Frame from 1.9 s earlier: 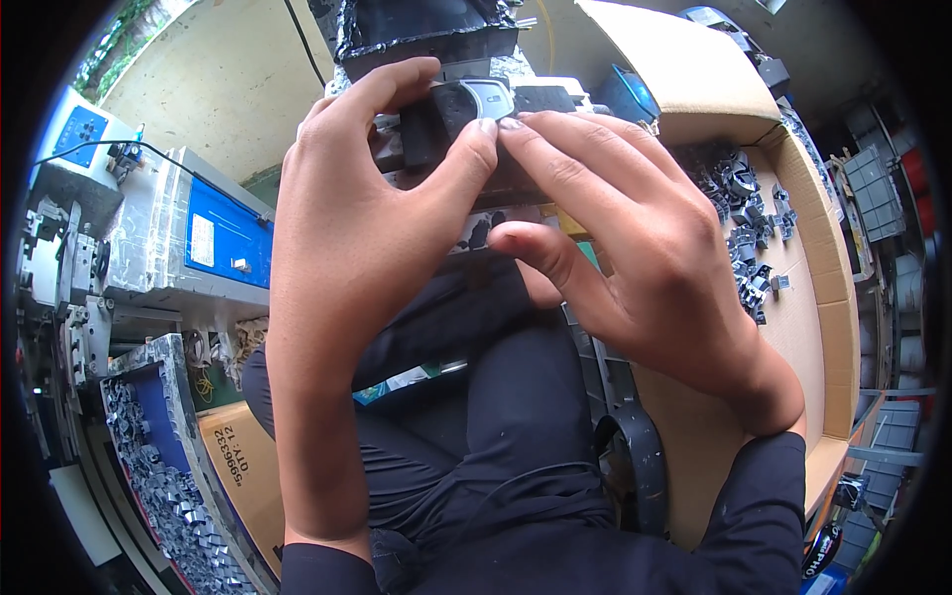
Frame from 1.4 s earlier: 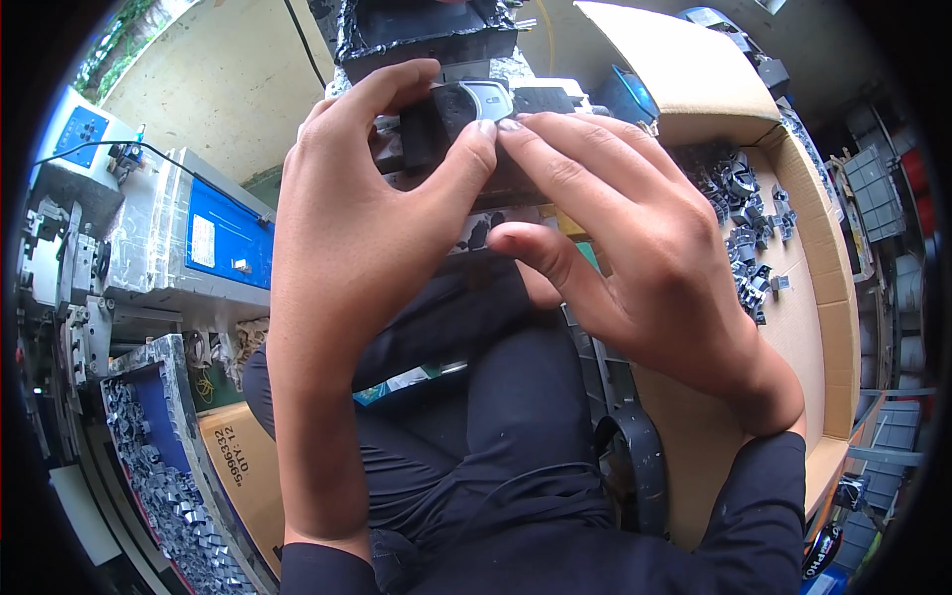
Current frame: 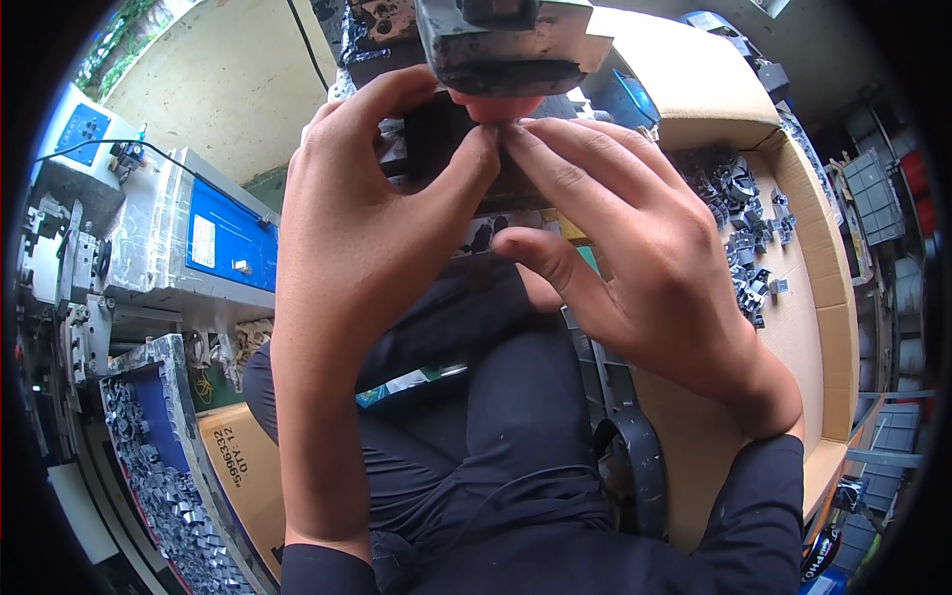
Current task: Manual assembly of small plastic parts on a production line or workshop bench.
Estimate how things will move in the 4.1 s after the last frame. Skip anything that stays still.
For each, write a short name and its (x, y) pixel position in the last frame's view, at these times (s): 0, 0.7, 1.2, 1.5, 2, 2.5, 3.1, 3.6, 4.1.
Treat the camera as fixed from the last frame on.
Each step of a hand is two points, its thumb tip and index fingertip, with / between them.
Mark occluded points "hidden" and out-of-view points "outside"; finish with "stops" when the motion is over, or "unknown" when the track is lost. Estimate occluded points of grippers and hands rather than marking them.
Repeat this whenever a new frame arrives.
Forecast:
gray plastic button with lock symbol: hidden (489, 105) (470, 225) (438, 428) (446, 459) (451, 462) (455, 463) (455, 468) (458, 471)
left hand: (467, 133)/(434, 95) (488, 147)/(446, 82) (458, 275)/(435, 164) (421, 455)/(439, 371) (414, 488)/(454, 418) (413, 483)/(461, 423) (430, 482)/(461, 424) (418, 500)/(463, 428) (426, 507)/(463, 431)
right hand: (509, 245)/(512, 130) (548, 141)/(522, 87) (517, 217)/(497, 152) (476, 425)/(467, 383) (480, 466)/(479, 425) (485, 475)/(484, 427) (482, 482)/(488, 429) (484, 477)/(484, 431) (490, 469)/(480, 435)

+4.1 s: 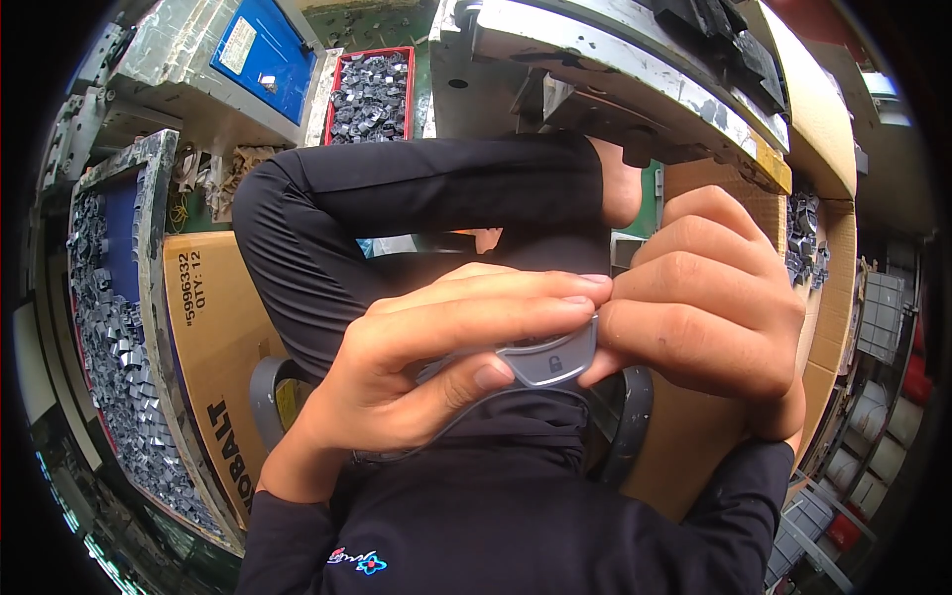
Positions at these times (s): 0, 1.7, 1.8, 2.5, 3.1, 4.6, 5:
gray plastic button with lock symbol: (550, 358) (553, 371) (553, 371) (571, 366) (592, 318) (539, 343) (539, 345)
left hand: (524, 401)/(568, 309) (532, 443)/(537, 314) (532, 442)/(537, 314) (538, 436)/(550, 308) (559, 386)/(588, 276) (523, 398)/(523, 285) (525, 398)/(527, 285)
right hand: (570, 367)/(597, 319) (593, 346)/(577, 309) (594, 346)/(576, 309) (596, 348)/(589, 302) (602, 326)/(622, 266) (572, 352)/(578, 282) (570, 356)/(574, 285)

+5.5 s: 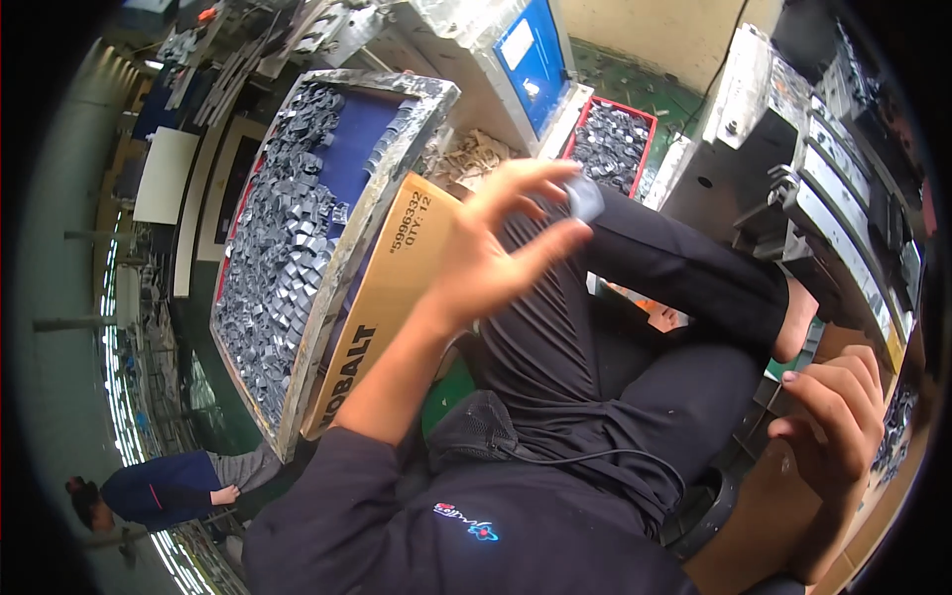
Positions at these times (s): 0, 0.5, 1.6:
gray plastic button with lock symbol: (583, 198) (357, 180) hidden
left hand: (577, 238)/(569, 170) (358, 187)/(346, 171) (333, 151)/(332, 134)

